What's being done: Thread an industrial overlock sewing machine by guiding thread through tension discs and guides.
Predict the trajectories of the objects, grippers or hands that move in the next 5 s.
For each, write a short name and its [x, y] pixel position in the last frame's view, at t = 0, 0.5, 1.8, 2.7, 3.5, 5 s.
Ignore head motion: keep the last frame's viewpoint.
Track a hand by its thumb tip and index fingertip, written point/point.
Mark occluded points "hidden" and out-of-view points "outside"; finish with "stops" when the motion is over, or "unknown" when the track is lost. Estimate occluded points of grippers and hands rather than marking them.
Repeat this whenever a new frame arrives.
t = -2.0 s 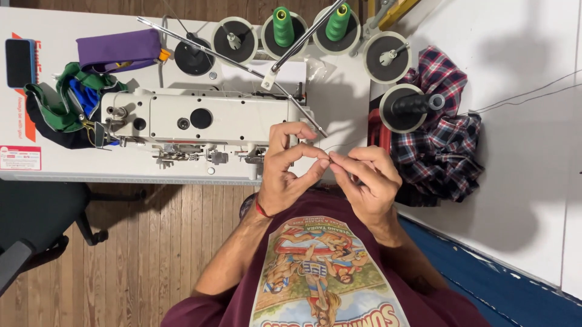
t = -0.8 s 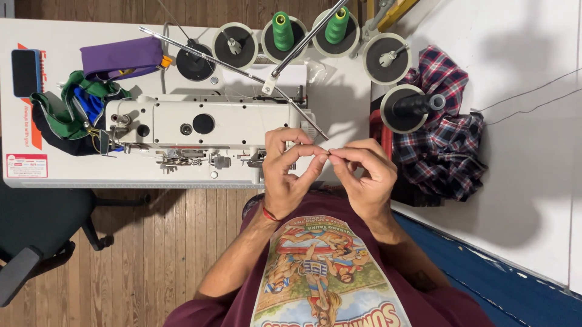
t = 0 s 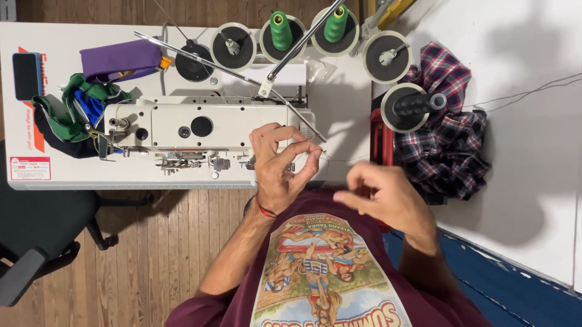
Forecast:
black thread strand: [329, 159] [328, 152] [347, 150] [352, 155] [363, 167] [335, 165]
left hand: [318, 150]/[317, 152] [322, 151]/[322, 150] [324, 151]/[325, 147] [327, 154]/[329, 144] [353, 173]/[357, 168] [350, 187]/[350, 172]
right hand: [341, 195]/[350, 189] [335, 155]/[334, 151] [368, 152]/[369, 149] [374, 158]/[373, 156] [382, 178]/[376, 181] [512, 153]/[503, 165]

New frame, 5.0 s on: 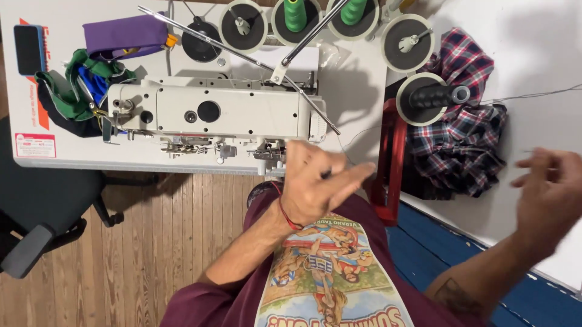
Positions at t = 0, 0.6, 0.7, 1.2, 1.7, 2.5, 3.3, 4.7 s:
black thread strand: [350, 154] [348, 131] stops
left hand: [368, 180]/[369, 164] [380, 220]/[380, 223] [380, 237]/[373, 232] [323, 244]/[324, 233] [269, 65]/[248, 48] [255, 36]/[254, 42] [250, 60]/[260, 50] outside
right hand: [541, 151]/[529, 163] [524, 154]/[525, 159] [518, 154]/[527, 155] [441, 158]/[445, 164] [407, 131]/[414, 137] [388, 122]/[392, 124] [352, 239]/[343, 210] outside

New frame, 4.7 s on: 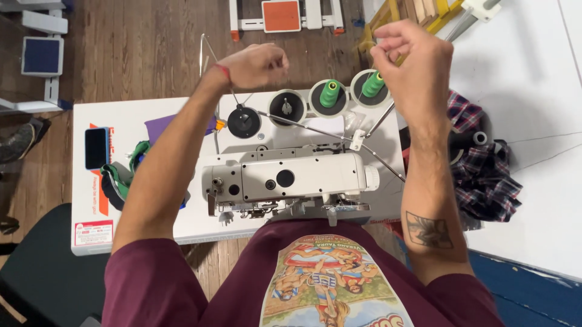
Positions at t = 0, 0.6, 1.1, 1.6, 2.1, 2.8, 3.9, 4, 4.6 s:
left hand: [290, 70]/[285, 76] [404, 33]/[403, 34] [341, 56]/[342, 62] [357, 55]/[361, 57] [337, 85]/[336, 78] [288, 152]/[282, 145] [372, 84]/[352, 66] [377, 70]/[359, 70] [361, 67]/[353, 71]
right hand: [376, 49]/[377, 37] [388, 45]/[425, 31] [454, 204]/[458, 182] [452, 207]/[452, 218] [370, 101]/[378, 103] [364, 110]/[364, 109] [379, 57]/[373, 58] [373, 57]/[368, 58] [370, 59]/[365, 58]

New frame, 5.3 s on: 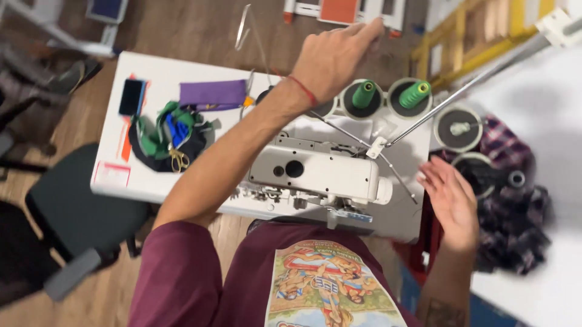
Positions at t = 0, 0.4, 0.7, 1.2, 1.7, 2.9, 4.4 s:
grey metal thread guide bar: hidden hidden hidden hidden outside outside [472, 39]
left hand: [372, 47]/[369, 43] [352, 49]/[352, 53] [358, 54]/[348, 59] [357, 49]/[367, 14] [373, 29]/[392, 23] [336, 79]/[338, 88] [368, 38]/[367, 35]
right hand: [450, 173]/[434, 162] [411, 312]/[406, 304] [396, 196]/[408, 191] [364, 37]/[383, 22] [389, 34]/[415, 22] outside [360, 118]/[373, 106]

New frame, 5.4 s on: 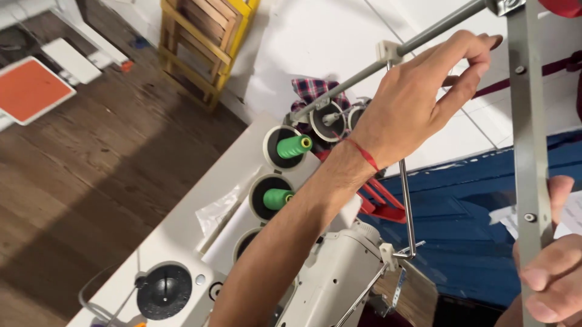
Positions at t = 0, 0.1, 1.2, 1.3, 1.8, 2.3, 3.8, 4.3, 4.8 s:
grey metal thread guide bar: [530, 154] [535, 156] outside outside outside [527, 157] [515, 220] stops
left hand: [484, 74]/[481, 77] [477, 73]/[474, 75] [503, 65]/[526, 41] [496, 64]/[520, 42] [477, 65]/[524, 41] [490, 85]/[502, 66] [320, 183]/[307, 161] [271, 238]/[265, 224] [276, 216]/[277, 181]
right hand: [551, 178]/[545, 253] [560, 177]/[560, 244] outside outside outside [537, 325]/outside [468, 144]/[468, 147] [419, 170]/[425, 166] [470, 214]/[474, 181]

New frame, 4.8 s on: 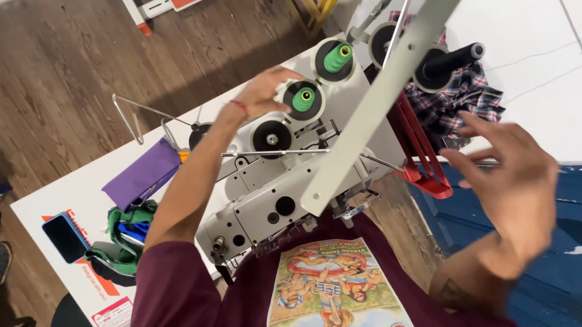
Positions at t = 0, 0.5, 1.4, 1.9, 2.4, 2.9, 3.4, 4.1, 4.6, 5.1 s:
green thread cone: [303, 99] [286, 75] [248, 318] [234, 320] [194, 242] [294, 87] [317, 90] [306, 99] [300, 110] [300, 110]
green thread strand: hidden hidden [283, 311] outside hidden hidden hidden hidden hidden [291, 99]
left hand: [290, 112]/[302, 81] [284, 87]/[285, 57] outside/[223, 315] outside [181, 310]/[204, 242] [300, 103]/[305, 70] [317, 103]/[328, 88] [314, 114]/[326, 87] [312, 88]/[326, 82] [286, 105]/[289, 98]
right hand: [447, 151]/[467, 114] [455, 201]/[473, 165] [293, 299]/[291, 319] outside [312, 243]/[310, 231] [337, 120]/[343, 113] [347, 73]/[354, 92] [340, 86]/[347, 87] [310, 82]/[319, 86] [290, 97]/[294, 93]

